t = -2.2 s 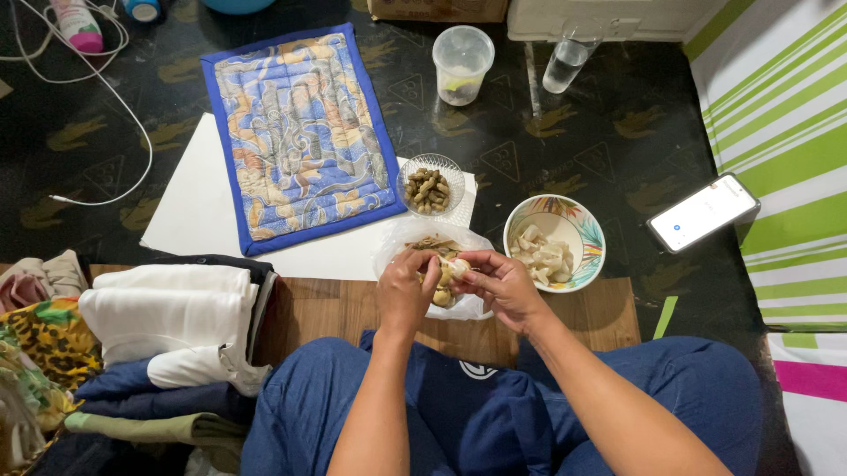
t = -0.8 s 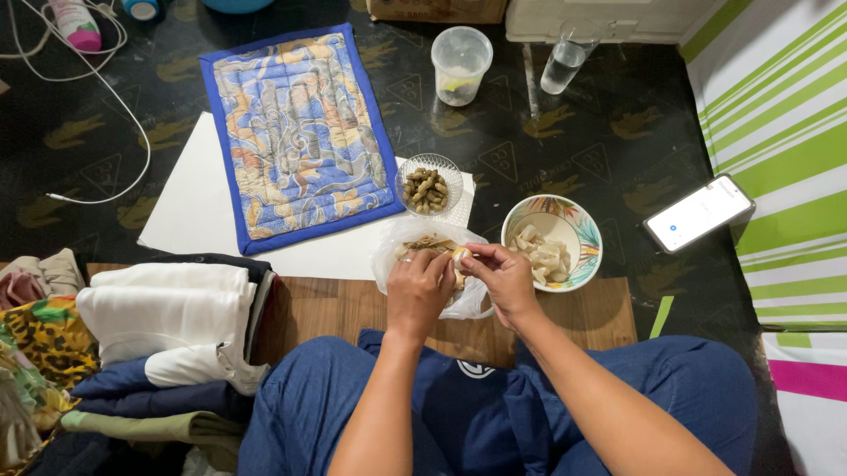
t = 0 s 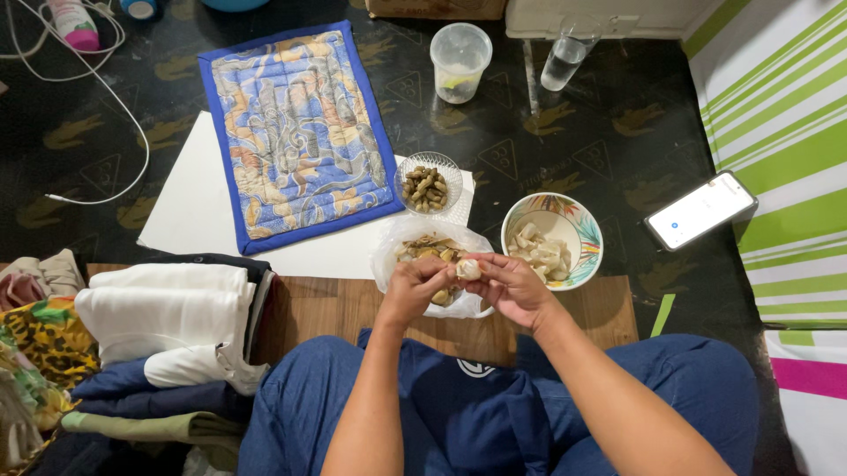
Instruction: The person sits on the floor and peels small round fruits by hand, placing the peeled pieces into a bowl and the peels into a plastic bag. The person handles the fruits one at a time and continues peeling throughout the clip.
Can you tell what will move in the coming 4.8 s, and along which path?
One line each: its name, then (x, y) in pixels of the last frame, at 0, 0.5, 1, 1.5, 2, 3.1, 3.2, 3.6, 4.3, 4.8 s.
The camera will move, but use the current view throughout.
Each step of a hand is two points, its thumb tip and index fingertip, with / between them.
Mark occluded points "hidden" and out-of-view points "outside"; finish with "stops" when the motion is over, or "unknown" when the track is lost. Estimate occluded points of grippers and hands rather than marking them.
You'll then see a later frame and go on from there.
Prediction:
small round pale fruit: (467, 270) (464, 260) (462, 259) (465, 263) (461, 266) (465, 269) (465, 270) (461, 272) (461, 267) (490, 249)
left hand: (450, 271)/(453, 273) (447, 266)/(453, 266) (447, 265)/(446, 259) (456, 269)/(455, 257) (452, 270)/(449, 265) (452, 273)/(457, 260) (451, 272)/(457, 264) (450, 267)/(447, 263) (450, 263)/(452, 263) (428, 253)/(426, 249)
right hand: (483, 262)/(465, 258) (471, 266)/(463, 248) (480, 253)/(466, 247) (476, 258)/(466, 252) (462, 267)/(460, 259) (472, 264)/(464, 258) (472, 267)/(464, 260) (469, 272)/(461, 263) (473, 267)/(469, 259) (504, 245)/(492, 236)

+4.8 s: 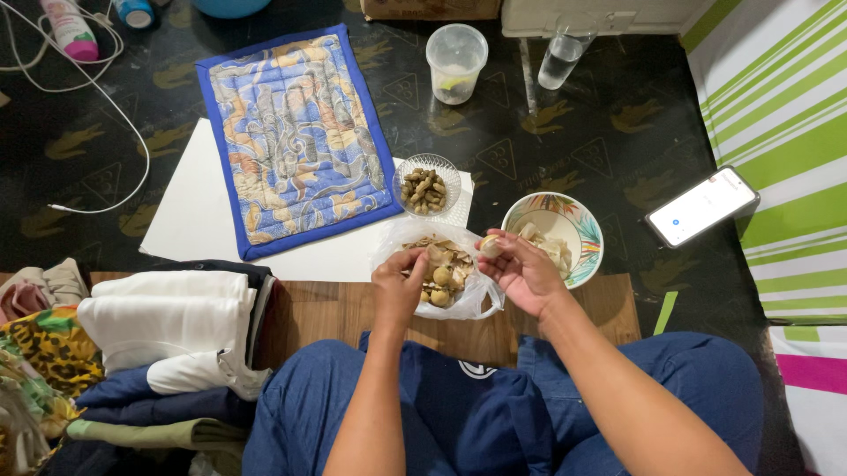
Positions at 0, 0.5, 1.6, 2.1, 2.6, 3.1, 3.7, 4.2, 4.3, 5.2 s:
small round pale fruit: (490, 247) (469, 259) (473, 261) (474, 259) (468, 264) (463, 276) (466, 263) (460, 260) (462, 263) (465, 269)
left hand: (427, 253)/(425, 249) (453, 261)/(452, 248) (457, 267)/(460, 256) (462, 269)/(460, 258) (453, 268)/(451, 260) (429, 253)/(429, 250) (437, 259)/(428, 242) (458, 272)/(453, 248) (459, 275)/(455, 250) (462, 279)/(461, 257)
right hand: (503, 243)/(492, 234) (470, 270)/(464, 244) (472, 276)/(468, 250) (468, 276)/(471, 229) (467, 278)/(465, 230) (471, 292)/(458, 234) (467, 278)/(469, 237) (476, 272)/(473, 241) (477, 269)/(472, 241) (476, 278)/(463, 259)

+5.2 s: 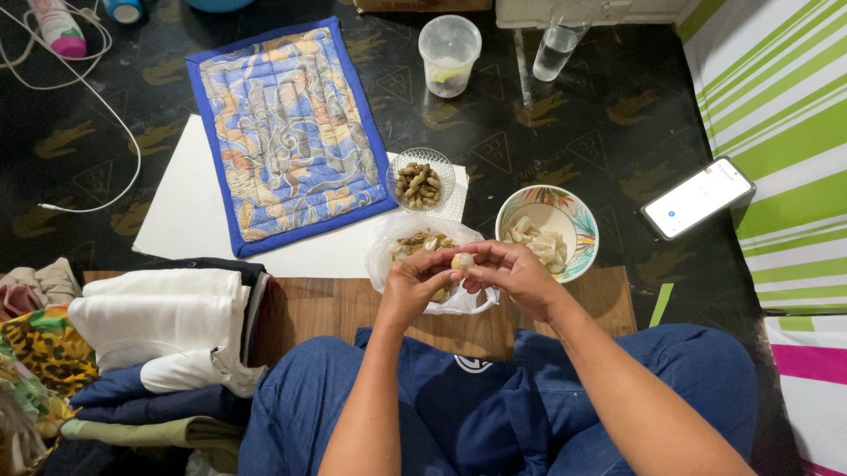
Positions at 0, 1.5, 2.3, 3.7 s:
small round pale fruit: (462, 263) (483, 261) (474, 268) (419, 249)
left hand: (459, 273)/(458, 252) (468, 272)/(466, 260) (468, 271)/(464, 267) (427, 259)/(406, 217)
right hand: (473, 272)/(460, 253) (492, 264)/(481, 250) (481, 278)/(472, 260) (552, 253)/(550, 244)

